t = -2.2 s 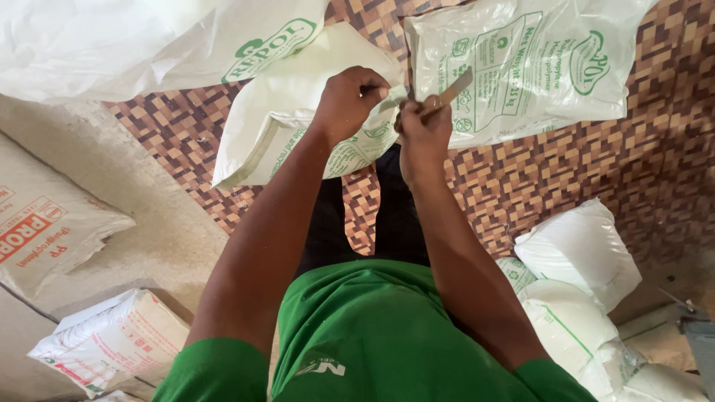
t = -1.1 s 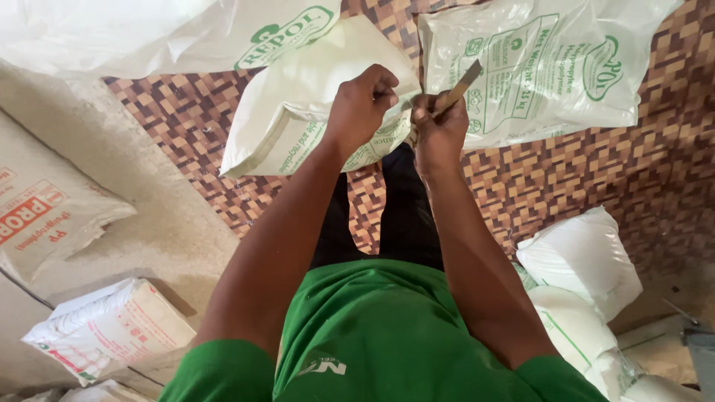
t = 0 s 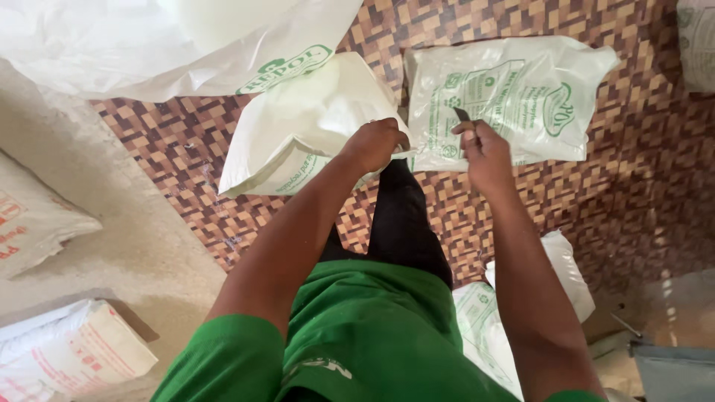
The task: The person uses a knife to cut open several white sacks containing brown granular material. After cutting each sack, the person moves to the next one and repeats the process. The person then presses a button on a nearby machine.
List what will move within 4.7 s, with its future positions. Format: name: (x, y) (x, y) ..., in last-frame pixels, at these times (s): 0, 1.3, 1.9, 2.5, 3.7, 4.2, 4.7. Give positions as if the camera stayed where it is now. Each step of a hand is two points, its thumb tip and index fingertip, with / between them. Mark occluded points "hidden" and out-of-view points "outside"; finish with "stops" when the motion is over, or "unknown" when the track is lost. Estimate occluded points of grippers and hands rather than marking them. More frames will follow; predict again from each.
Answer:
knife with brown handle: (468, 125) (421, 122) (416, 118) (420, 130) (446, 124) (449, 121) (430, 103)
left hand: (386, 151)/(401, 149) (396, 130)/(394, 122) (395, 133)/(394, 123) (388, 128)/(389, 122) (331, 160)/(315, 151) (292, 194)/(294, 193) (251, 193)/(237, 198)
right hand: (464, 132)/(455, 136) (427, 119)/(431, 126) (420, 113)/(422, 111) (421, 128)/(427, 125) (436, 127)/(447, 124) (448, 126)/(459, 121) (428, 109)/(439, 101)

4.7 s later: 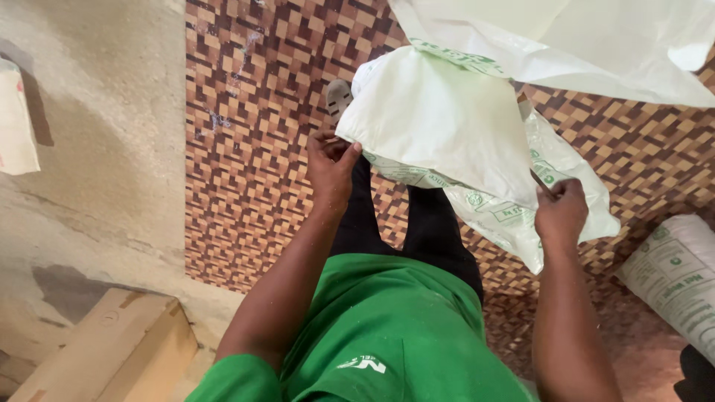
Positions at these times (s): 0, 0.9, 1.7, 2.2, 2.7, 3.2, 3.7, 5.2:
knife with brown handle: (544, 188) (373, 133) (353, 130) (352, 130) (358, 139) (367, 153) (386, 137) hidden
filled white sack with green print: (441, 125) (435, 119) (448, 120) (450, 120) (455, 123) (454, 125) (449, 119) (499, 140)
left hand: (358, 144)/(336, 136) (338, 127)/(333, 129) (325, 121)/(339, 120) (327, 122)/(342, 124) (333, 127)/(347, 128) (324, 86)/(332, 91) (345, 143)/(351, 153) (560, 209)/(560, 196)
right hand: (538, 191)/(553, 192) (379, 134)/(381, 136) (359, 128)/(360, 132) (353, 128)/(360, 137) (363, 133)/(365, 143) (366, 151)/(372, 164) (374, 148)/(382, 143) (611, 226)/(601, 214)

